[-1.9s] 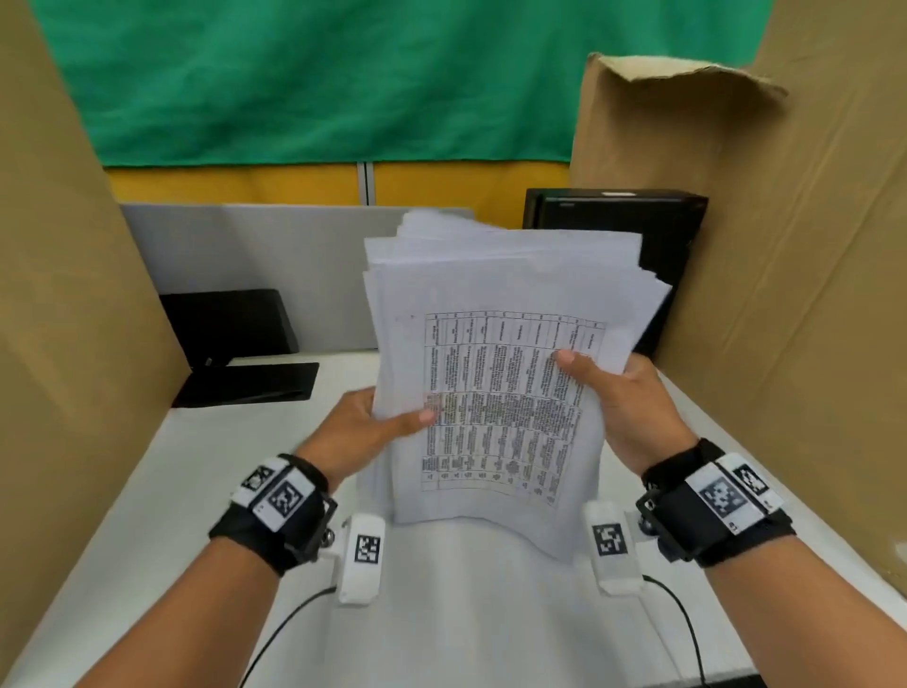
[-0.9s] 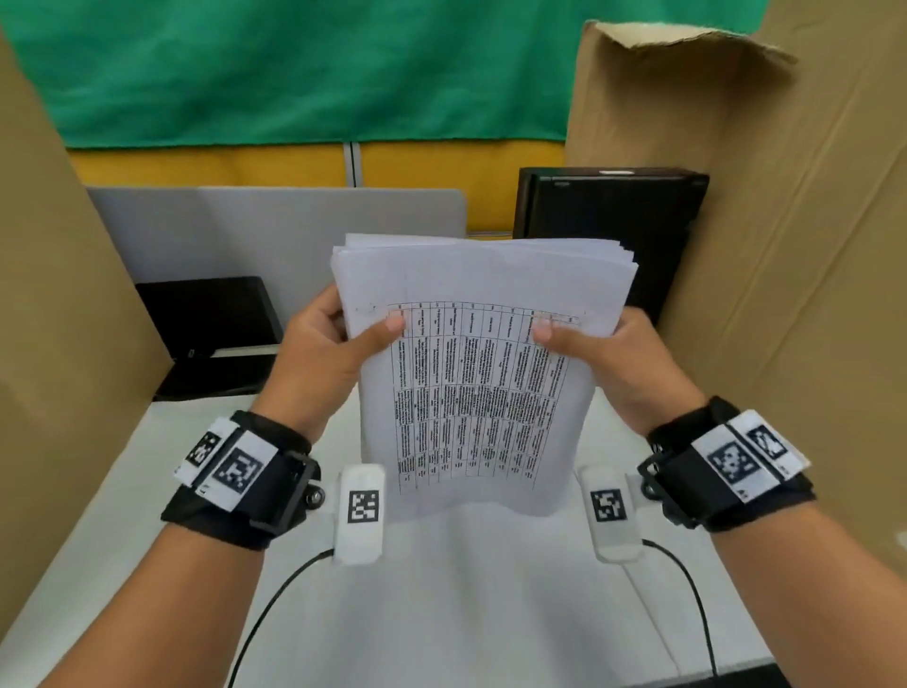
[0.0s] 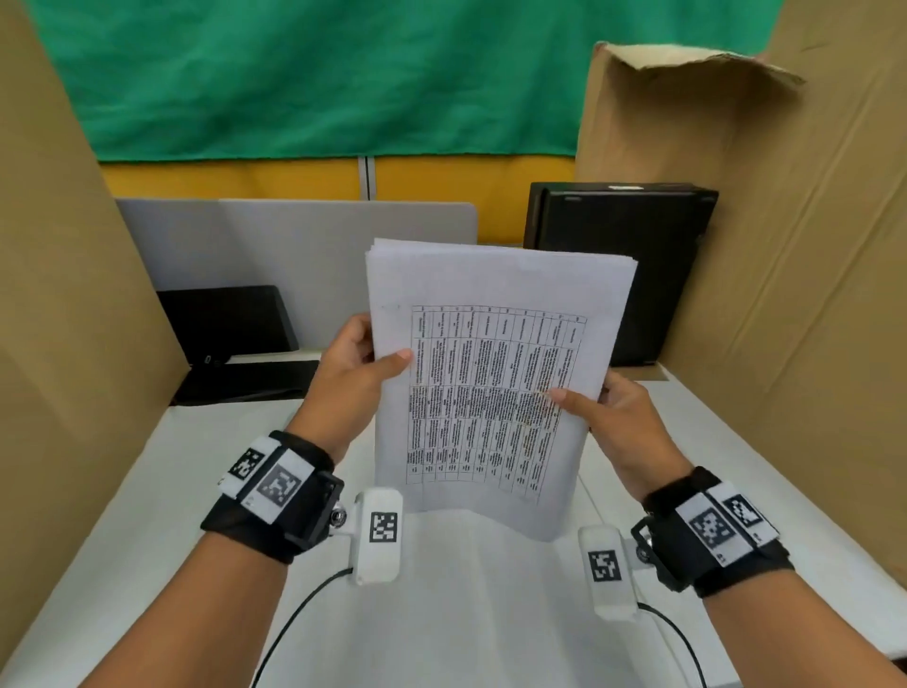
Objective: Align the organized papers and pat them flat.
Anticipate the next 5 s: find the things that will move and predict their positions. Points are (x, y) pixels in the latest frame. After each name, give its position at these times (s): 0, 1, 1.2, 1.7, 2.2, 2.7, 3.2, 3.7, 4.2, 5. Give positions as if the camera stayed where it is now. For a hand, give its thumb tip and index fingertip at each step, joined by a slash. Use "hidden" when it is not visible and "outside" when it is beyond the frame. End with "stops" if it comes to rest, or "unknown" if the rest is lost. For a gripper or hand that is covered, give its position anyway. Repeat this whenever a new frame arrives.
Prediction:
stack of printed papers: (488, 390) (476, 379) (483, 369) (482, 380) (480, 371) (472, 383) (481, 393) (491, 354) (494, 396) (481, 446)
left hand: (405, 354)/(401, 323) (407, 401)/(408, 380) (397, 383)/(411, 369) (395, 274)/(397, 292) (388, 228)/(389, 260) (443, 379)/(434, 359) (441, 409)/(428, 397) (415, 361)/(379, 392) (391, 369)/(382, 377) (320, 395)/(378, 392)
right hand: (556, 395)/(553, 364) (546, 429)/(541, 385) (560, 402)/(549, 370) (541, 353)/(562, 324) (576, 228)/(551, 268) (508, 381)/(516, 356) (509, 413)/(511, 391) (587, 334)/(581, 309) (588, 336)/(562, 311) (601, 409)/(583, 373)

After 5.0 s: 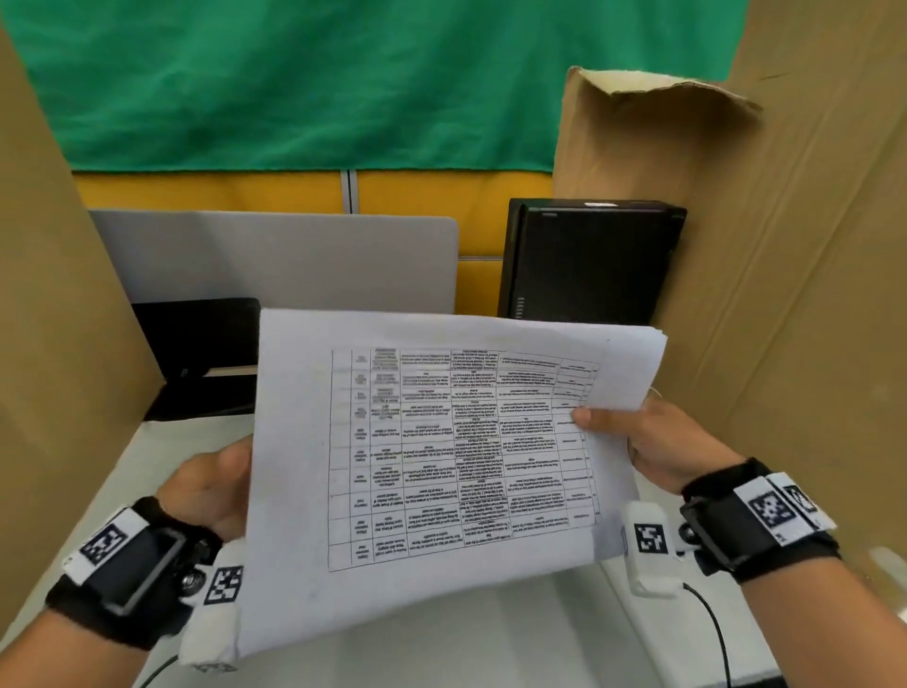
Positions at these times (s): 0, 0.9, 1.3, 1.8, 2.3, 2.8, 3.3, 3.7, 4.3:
stack of printed papers: (461, 458) (448, 411) (444, 438) (459, 429) (450, 404) (459, 378) (455, 415) (450, 335) (443, 397)
left hand: (300, 410)/(358, 406) (373, 441)/(363, 440) (347, 439)/(342, 444) (408, 399)/(387, 407) (360, 389)/(400, 379) (392, 385)/(397, 345) (408, 394)/(401, 361) (394, 308)/(401, 325) (401, 421)/(405, 443)
right hand: (577, 420)/(560, 385) (525, 451)/(527, 431) (554, 422)/(543, 401) (479, 399)/(485, 401) (519, 363)/(496, 344) (519, 369)/(510, 353) (520, 397)/(508, 376) (506, 326)/(496, 302) (469, 434)/(466, 426)

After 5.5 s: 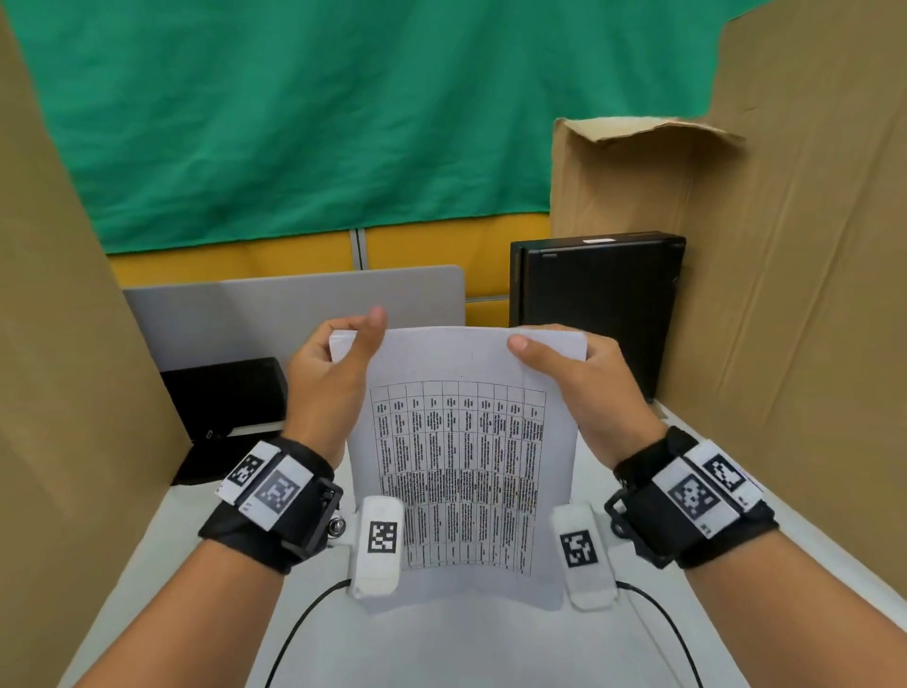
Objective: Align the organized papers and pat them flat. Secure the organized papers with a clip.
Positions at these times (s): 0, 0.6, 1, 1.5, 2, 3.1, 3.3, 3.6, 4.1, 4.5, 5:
stack of printed papers: (459, 472) (461, 470) (466, 448) (469, 461) (450, 551) (419, 577) (421, 573) (441, 563) (450, 526) (465, 555) (476, 556)
light blue binder clip: hidden hidden hidden hidden hidden hidden hidden (405, 421) (437, 355) (470, 338) (466, 386)
left hand: (382, 307)/(380, 328) (425, 471)/(422, 442) (428, 446)/(439, 449) (424, 444)/(429, 462) (367, 427)/(388, 419) (372, 495)/(392, 488) (370, 495)/(390, 486) (368, 484)/(386, 474) (379, 408)/(397, 396) (383, 397)/(404, 382) (406, 410)/(426, 398)
right hand: (519, 341)/(509, 335) (496, 488)/(498, 458) (501, 471)/(498, 448) (502, 463)/(500, 448) (490, 561)/(488, 548) (399, 437)/(404, 440) (407, 437)/(410, 438) (407, 415)/(413, 417) (445, 349)/(445, 354) (481, 330)/(475, 309) (474, 377)/(455, 374)

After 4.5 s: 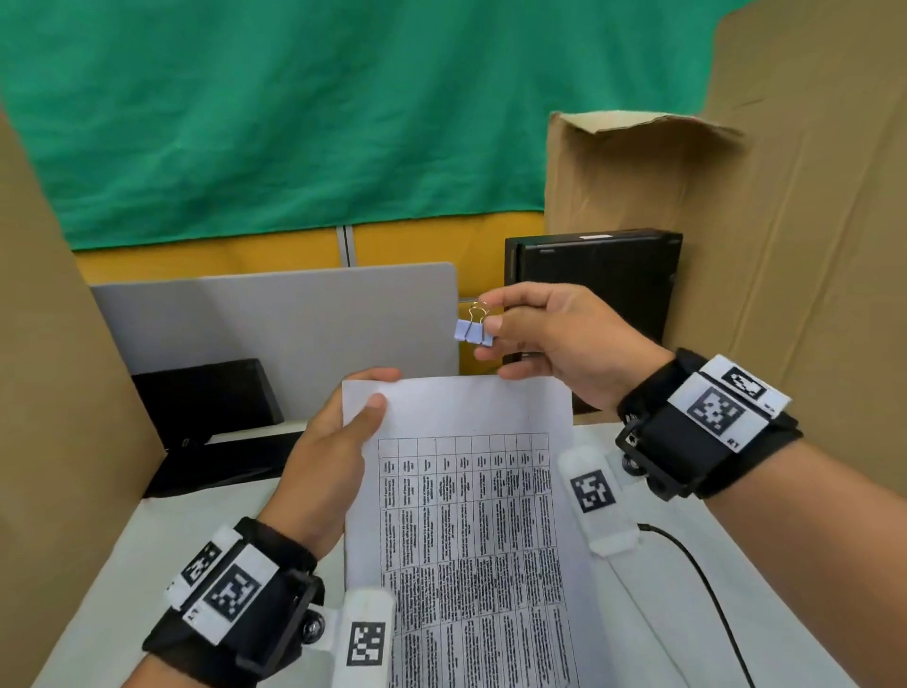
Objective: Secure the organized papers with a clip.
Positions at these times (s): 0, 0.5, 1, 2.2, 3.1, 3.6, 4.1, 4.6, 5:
stack of printed papers: (472, 567) (482, 568) (479, 549) (493, 571) (507, 586) (510, 584) (524, 595) (523, 586) (512, 578)
light blue binder clip: (473, 332) (466, 385) (473, 366) (481, 391) (493, 390) (479, 409) (489, 411) (507, 421) (515, 417)
left hand: (378, 396)/(402, 380) (402, 411)/(424, 398) (402, 407)/(421, 393) (405, 411)/(425, 395) (435, 419)/(456, 404) (437, 425)/(460, 412) (444, 431)/(467, 415) (441, 423)/(464, 410) (431, 417)/(450, 399)
right hand: (486, 322)/(477, 301) (474, 374)/(454, 372) (472, 353)/(466, 337) (471, 369)/(474, 371) (480, 364)/(488, 378) (465, 384)/(475, 396) (478, 380)/(484, 396) (489, 392)/(503, 406) (503, 392)/(507, 403)

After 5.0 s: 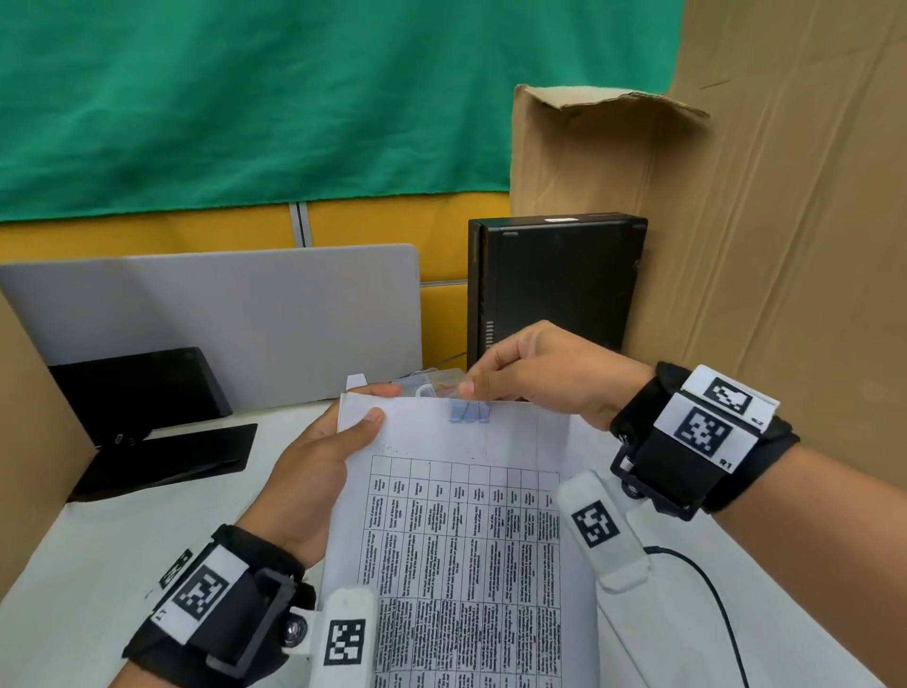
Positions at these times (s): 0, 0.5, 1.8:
stack of printed papers: (462, 584) (426, 572) (385, 586)
light blue binder clip: (469, 411) (430, 392) (369, 470)
left hand: (378, 413)/(399, 393) (338, 402)/(356, 376) (310, 508)/(273, 504)
right hand: (455, 385)/(460, 397) (420, 379)/(417, 393) (425, 518)/(463, 470)

